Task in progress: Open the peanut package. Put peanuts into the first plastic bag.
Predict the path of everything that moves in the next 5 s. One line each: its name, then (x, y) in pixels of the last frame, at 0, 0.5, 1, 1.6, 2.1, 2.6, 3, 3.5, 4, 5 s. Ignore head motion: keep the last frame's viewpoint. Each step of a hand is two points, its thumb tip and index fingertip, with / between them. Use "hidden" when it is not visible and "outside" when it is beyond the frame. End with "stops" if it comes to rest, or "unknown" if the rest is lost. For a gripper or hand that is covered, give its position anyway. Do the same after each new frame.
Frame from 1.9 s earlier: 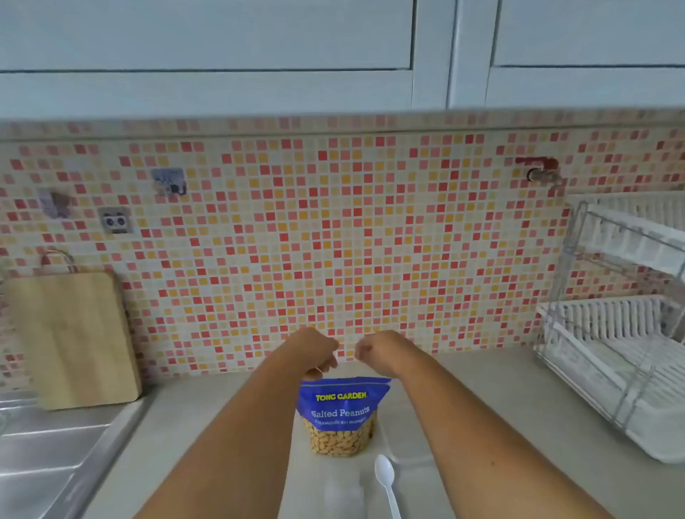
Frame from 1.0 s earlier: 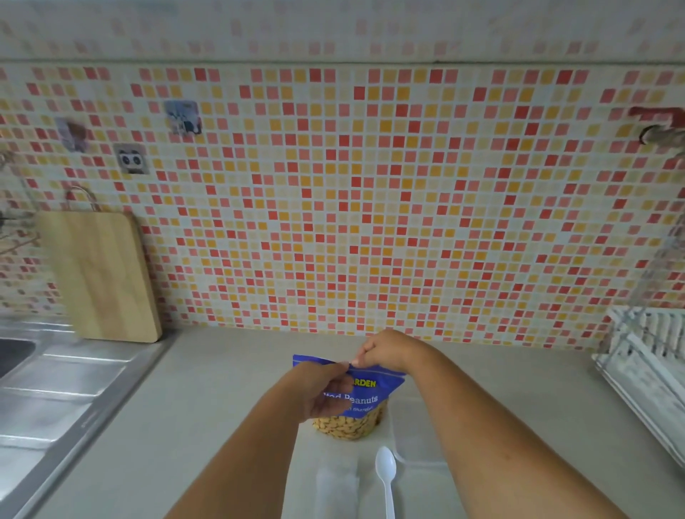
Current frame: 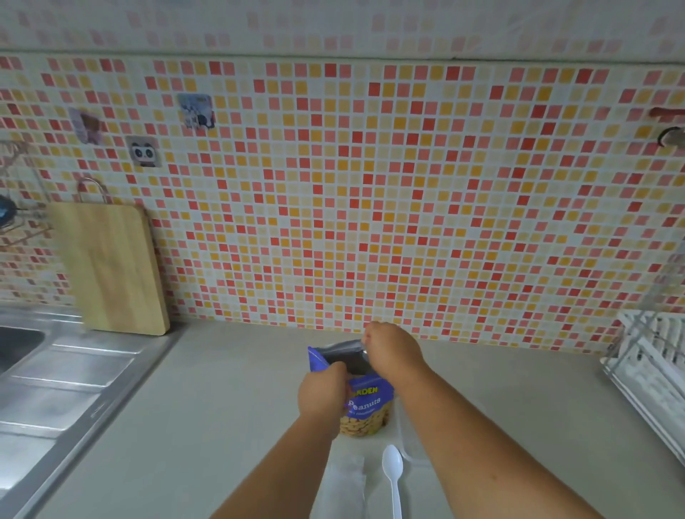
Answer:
blue salted peanut package: (360, 394) (352, 387) (346, 393) (350, 406) (347, 401) stops
white plastic spoon: (395, 485) (395, 485) (395, 485) (423, 379) (384, 377) (356, 375) stops
small clear plastic bag: (342, 489) (342, 489) (342, 489) (342, 489) (342, 489) (342, 489) (327, 498) (335, 502) (340, 457) (343, 439)
left hand: (342, 377)/(348, 386) (330, 364)/(333, 355) (325, 371)/(323, 356) (324, 376)/(327, 369) (328, 369)/(332, 361) (299, 409)/(303, 426) (308, 430)/(314, 445) (337, 451)/(323, 433) (341, 438)/(320, 447) (351, 420)/(344, 390)
right hand: (370, 348)/(368, 340) (371, 330)/(366, 329) (394, 463)/(399, 476) (444, 376)/(437, 384) (358, 389)/(362, 375) (360, 468)/(372, 481) (347, 477)/(348, 482) (357, 457)/(355, 464) (345, 426)/(347, 430) (352, 394)/(331, 389)

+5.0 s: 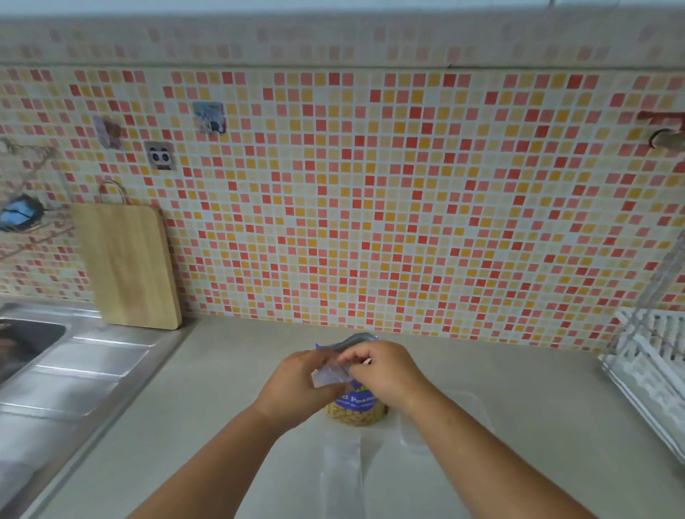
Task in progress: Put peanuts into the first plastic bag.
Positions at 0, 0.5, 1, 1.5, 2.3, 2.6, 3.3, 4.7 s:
white plastic spoon: (358, 354) (357, 356) (368, 344) (400, 328) (361, 290) (369, 329) (379, 343) (368, 348)
small clear plastic bag: (331, 375) (319, 331) (310, 314) (324, 326) (342, 311) (332, 308) (318, 305) (325, 314)
left hand: (351, 385)/(347, 359) (339, 347)/(337, 332) (332, 326)/(331, 321) (343, 340)/(339, 313) (361, 319)/(351, 304) (352, 316)/(347, 311) (338, 311)/(331, 303) (327, 285)/(348, 283)
right hand: (354, 363)/(335, 358) (367, 350)/(365, 340) (401, 341)/(393, 344) (436, 328)/(429, 327) (381, 260)/(370, 269) (382, 314)/(375, 310) (414, 345)/(411, 351) (370, 307)/(371, 298)

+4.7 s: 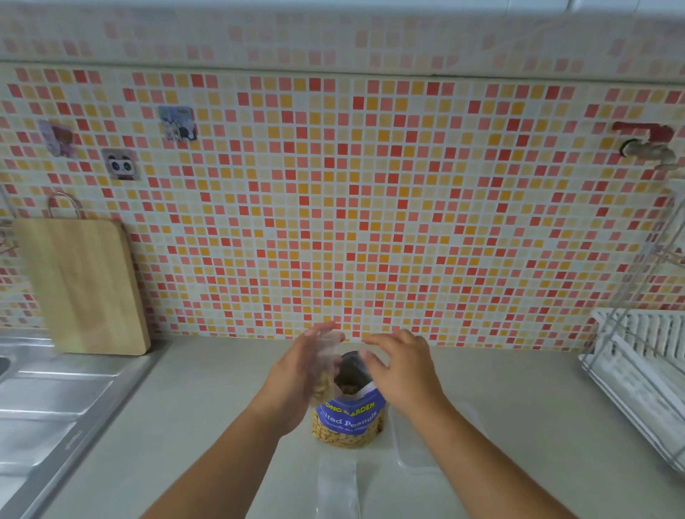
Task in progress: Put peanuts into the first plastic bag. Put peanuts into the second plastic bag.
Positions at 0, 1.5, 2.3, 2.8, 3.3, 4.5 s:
small clear plastic bag: (324, 369) outside (380, 509) stops
small clear plastic bag: (338, 487) (326, 515) (345, 401) (342, 400) (327, 381) (318, 375)
left hand: (315, 327)/(337, 322) (307, 482)/(303, 489) (330, 408)/(327, 409) (362, 412)/(361, 376) (341, 380)/(336, 354) (334, 374)/(331, 360)
right hand: (363, 346)/(362, 334) (355, 483)/(365, 469) (348, 386)/(341, 384) (363, 390)/(334, 378) (377, 389)/(377, 376) (384, 372)/(383, 381)

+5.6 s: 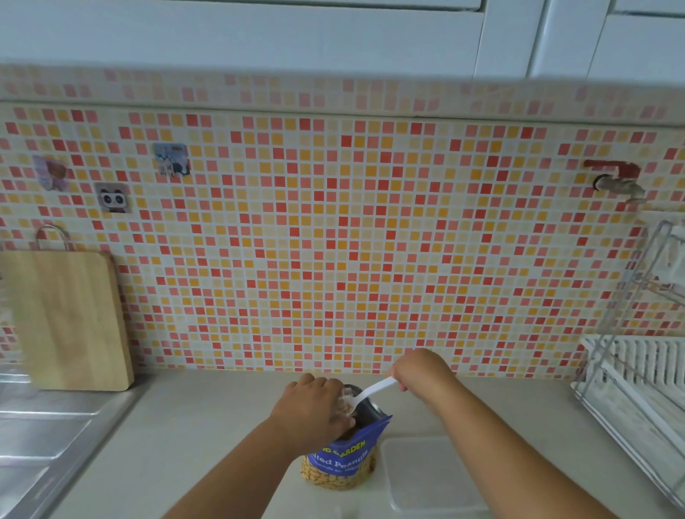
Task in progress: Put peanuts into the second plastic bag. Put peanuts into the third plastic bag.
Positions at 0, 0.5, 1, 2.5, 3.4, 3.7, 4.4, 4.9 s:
white plastic spoon: (372, 390) (378, 341) (346, 420) (355, 377) (367, 411) (374, 428) stops
small clear plastic bag: (345, 405) (327, 375) (325, 395) (335, 397) (325, 426) (350, 486) outside outside
small clear plastic bag: outside outside outside outside outside outside outside (327, 496)
left hand: (352, 412)/(341, 383) (341, 377)/(332, 362) (340, 398)/(333, 389) (352, 399)/(341, 372) (311, 372)/(346, 360) (314, 403)/(345, 431) outside (335, 499)/(342, 493)
right hand: (401, 369)/(402, 376) (396, 326)/(387, 325) (360, 402)/(360, 401) (376, 353)/(374, 369) (335, 390)/(329, 405) (359, 440)/(357, 450) outside (343, 486)/(340, 488)

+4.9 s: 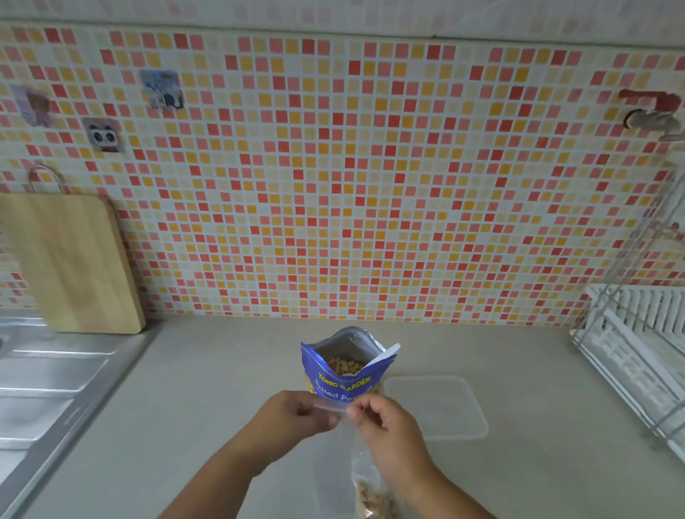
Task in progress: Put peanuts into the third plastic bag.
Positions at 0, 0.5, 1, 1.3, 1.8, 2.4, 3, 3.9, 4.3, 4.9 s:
white plastic spoon: (380, 357) (380, 357) (380, 357) (375, 355) (361, 331) (347, 358) (380, 342) (370, 270) (356, 354) (360, 345)
small clear plastic bag: (333, 419) (342, 398) (331, 388) (323, 363) (312, 344) (311, 344) (299, 339) (325, 314) (315, 326) (320, 320)
left hand: (338, 421)/(345, 416) (335, 420)/(325, 404) (356, 395)/(359, 363) (342, 369)/(336, 329) (329, 344)/(323, 327) (328, 342)/(322, 326) (323, 340)/(313, 313) (340, 312)/(331, 300) (334, 324)/(327, 320) (337, 316)/(327, 316)
right hand: (346, 410)/(343, 412) (340, 392)/(334, 397) (349, 369)/(324, 363) (380, 337)/(375, 326) (375, 330)/(372, 319) (371, 339)/(367, 345) (420, 342)/(410, 344) (389, 257)/(374, 261) (365, 342)/(361, 340) (380, 330)/(380, 339)

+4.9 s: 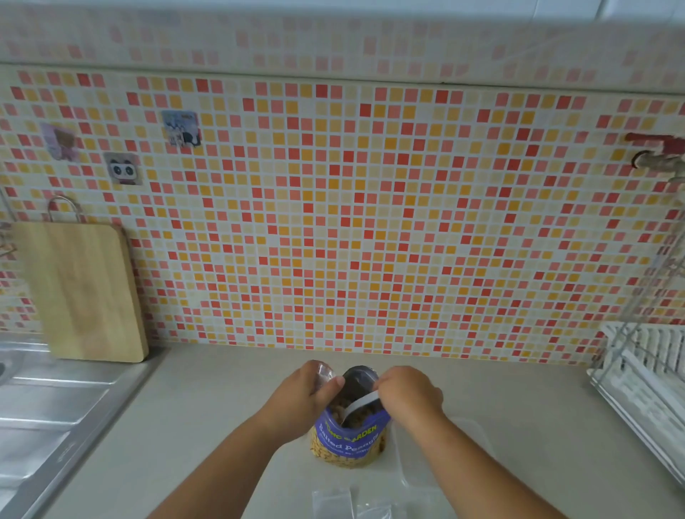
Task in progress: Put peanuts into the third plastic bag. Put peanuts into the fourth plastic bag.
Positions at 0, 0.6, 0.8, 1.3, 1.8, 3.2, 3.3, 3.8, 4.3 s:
white plastic spoon: (364, 400) (393, 384) (391, 375) (357, 369) (373, 369) (377, 417) stops
small clear plastic bag: (324, 376) (323, 390) (329, 391) (337, 387) (308, 365) outside outside outside outside
small clear plastic bag: (332, 505) (332, 505) (332, 505) (332, 505) (332, 505) outside outside (316, 518) (327, 513)
left hand: (341, 370)/(331, 369) (341, 391)/(331, 364) (344, 399)/(334, 367) (354, 387)/(340, 365) (321, 355)/(321, 347) outside/(301, 498) outside/(301, 505) (304, 497)/(295, 500) (327, 500)/(326, 499)
right hand: (384, 384)/(384, 393) (436, 384)/(416, 375) (438, 375)/(421, 366) (375, 345)/(365, 355) (383, 349)/(377, 353) (353, 516)/outside (355, 517)/outside (339, 486)/(345, 477) (337, 477)/(339, 487)

